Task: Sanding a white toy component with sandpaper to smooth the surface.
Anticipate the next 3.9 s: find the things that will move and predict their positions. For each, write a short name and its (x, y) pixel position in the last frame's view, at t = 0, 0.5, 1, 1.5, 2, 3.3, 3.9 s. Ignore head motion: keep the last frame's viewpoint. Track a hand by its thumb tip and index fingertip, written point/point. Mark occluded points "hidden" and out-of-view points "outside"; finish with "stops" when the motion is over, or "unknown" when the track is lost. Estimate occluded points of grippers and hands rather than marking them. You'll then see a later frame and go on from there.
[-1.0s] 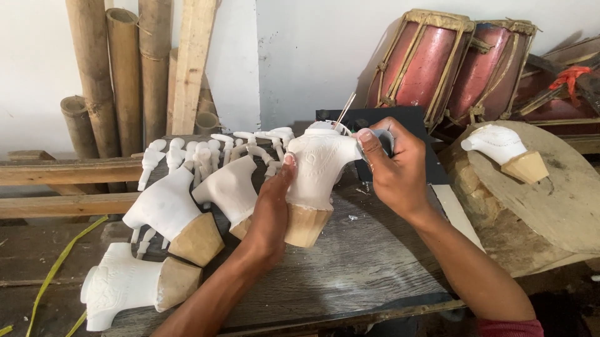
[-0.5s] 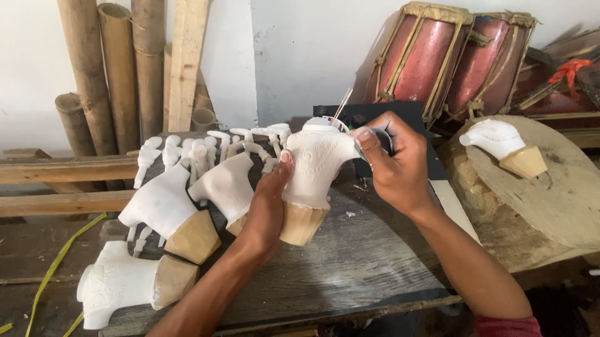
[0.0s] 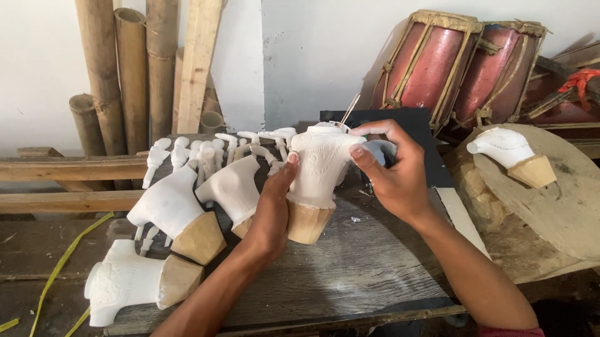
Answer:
white carved puppet torso with wooden base: (316, 180) (323, 174) (330, 178) (327, 180) (321, 181) stops
gray-blue piece of sandpaper: (379, 151) (388, 144) (395, 143) (391, 144) (384, 148) (371, 144) (361, 172)
left hand: (305, 147)/(323, 165) (342, 185)/(303, 140) (308, 174)/(306, 150) (299, 165)/(307, 152) (279, 150)/(300, 159) (301, 165)/(306, 148) (298, 171)/(303, 151)
right hand: (354, 142)/(354, 133) (366, 136)/(359, 127) (376, 131)/(364, 124) (373, 132)/(361, 128) (367, 132)/(354, 130) (358, 131)/(364, 139) (334, 160)/(344, 160)

